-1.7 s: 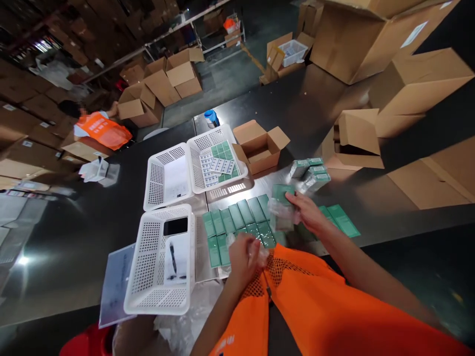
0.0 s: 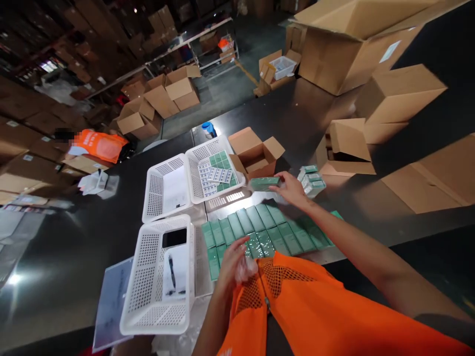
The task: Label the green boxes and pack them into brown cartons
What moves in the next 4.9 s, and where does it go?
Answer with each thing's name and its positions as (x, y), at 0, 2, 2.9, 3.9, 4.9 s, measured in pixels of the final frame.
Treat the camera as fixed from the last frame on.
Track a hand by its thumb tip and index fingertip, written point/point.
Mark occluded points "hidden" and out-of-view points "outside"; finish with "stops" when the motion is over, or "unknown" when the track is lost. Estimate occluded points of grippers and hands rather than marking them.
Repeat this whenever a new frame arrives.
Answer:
green box: (264, 184) (285, 207) stops
green box: (315, 188) (315, 188) (251, 229) (253, 242) (253, 248)
crumpled clear plastic wrap: (246, 268) (267, 286) (246, 250) (226, 254) (219, 260)
left hand: (244, 240)/(246, 233) (282, 306)/(272, 298) (240, 229)/(238, 223) (230, 234)/(226, 225) (227, 246)/(223, 248)
right hand: (270, 188)/(274, 182) (277, 191)/(279, 190) (263, 225)/(266, 238) (258, 245)/(251, 230) (262, 252)/(254, 244)

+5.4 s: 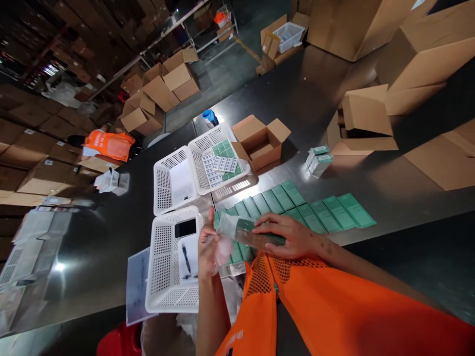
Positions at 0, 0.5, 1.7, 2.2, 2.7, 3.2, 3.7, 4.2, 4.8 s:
green box: (252, 234) (262, 231) (263, 224) (278, 220) (308, 185) (320, 185) (322, 184) stops
green box: (321, 163) (321, 163) (321, 163) (321, 163) (321, 163) (321, 163) (313, 179) (328, 234) (334, 235)
crumpled clear plastic wrap: (222, 252) (251, 248) (270, 256) (280, 255) (316, 231) (327, 259) (297, 241) (311, 240) (307, 231)
left hand: (216, 235)/(212, 237) (253, 225)/(252, 217) (270, 231)/(264, 225) (295, 238)/(284, 225) (326, 249)/(320, 249) (335, 256)/(317, 267) (302, 212)/(299, 211) (313, 216)/(302, 214) (309, 211)/(296, 216)
right hand: (268, 243)/(254, 233) (269, 234)/(259, 218) (278, 240)/(291, 239) (283, 223)/(284, 207) (307, 172)/(307, 166) (312, 176)/(307, 168) (326, 176)/(325, 164) (324, 235)/(313, 206) (327, 210)/(323, 211)

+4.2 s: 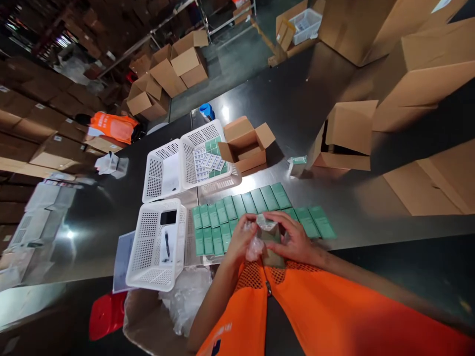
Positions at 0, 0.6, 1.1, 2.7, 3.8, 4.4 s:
green box: (271, 242) (274, 243) (269, 241) (287, 198) (297, 196) (297, 196)
green box: (297, 165) (297, 165) (297, 165) (297, 165) (251, 218) (264, 243)
crumpled clear plastic wrap: (254, 245) (253, 237) (247, 238) (278, 244) (245, 240) (249, 259)
left hand: (258, 225)/(257, 220) (258, 220)/(251, 221) (252, 211)/(252, 216) (282, 263)/(266, 270) (233, 209)/(249, 211) (264, 239)/(261, 223)
right hand: (267, 242)/(263, 216) (273, 221)/(274, 221) (270, 213)/(269, 217) (290, 191)/(289, 194) (264, 233)/(263, 231) (260, 224)/(263, 226)

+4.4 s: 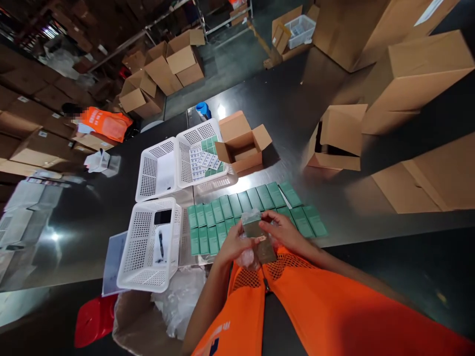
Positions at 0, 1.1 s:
green box: (260, 240) (272, 229)
crumpled clear plastic wrap: (246, 256) (257, 256)
left hand: (261, 236)/(257, 221) (273, 249)/(269, 243)
right hand: (256, 221)/(259, 223) (272, 235)/(268, 230)

